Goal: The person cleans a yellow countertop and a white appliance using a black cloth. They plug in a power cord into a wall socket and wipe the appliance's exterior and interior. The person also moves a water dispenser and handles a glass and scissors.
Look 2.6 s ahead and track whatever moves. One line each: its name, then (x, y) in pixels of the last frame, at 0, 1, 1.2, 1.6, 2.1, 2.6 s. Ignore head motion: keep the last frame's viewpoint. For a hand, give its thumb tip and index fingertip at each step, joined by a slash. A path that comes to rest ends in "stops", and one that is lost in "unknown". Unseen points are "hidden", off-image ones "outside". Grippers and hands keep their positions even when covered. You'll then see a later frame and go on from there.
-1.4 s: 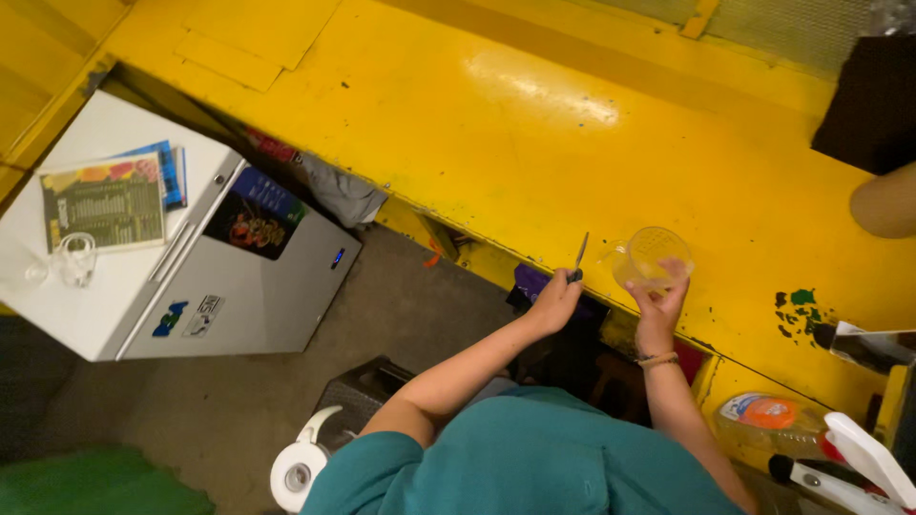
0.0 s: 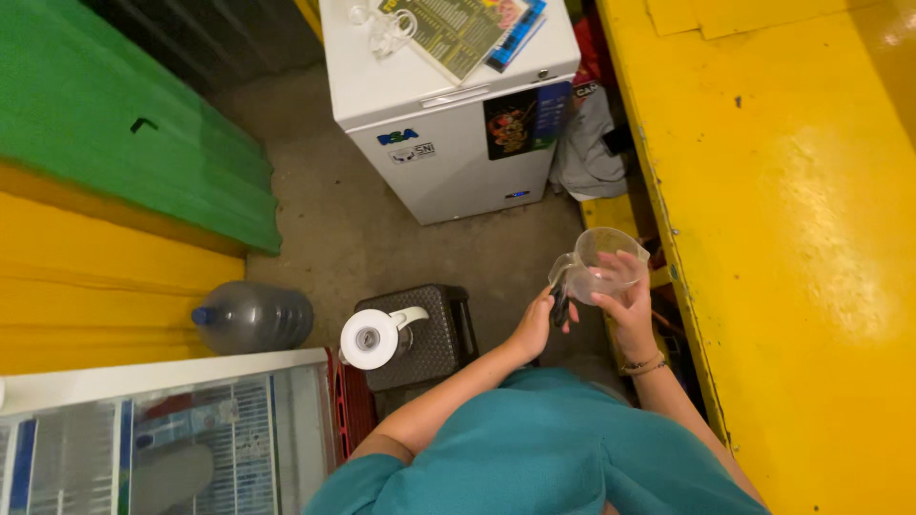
clear plastic measuring cup: (604, 265) (322, 225) (263, 207) (176, 234) (102, 267) (48, 314)
black-handled scissors: (558, 299) (345, 266) (292, 262) (221, 291) (161, 306) (115, 370)
left hand: (546, 295)/(570, 298) (337, 276)/(350, 261) (291, 266)/(296, 255) (219, 289)/(227, 281) (165, 300)/(171, 295) (127, 362)/(124, 361)
right hand: (595, 298)/(619, 253) (345, 243)/(316, 209) (287, 222)/(256, 190) (202, 240)/(165, 221) (130, 264)/(88, 254) (76, 310)/(35, 306)

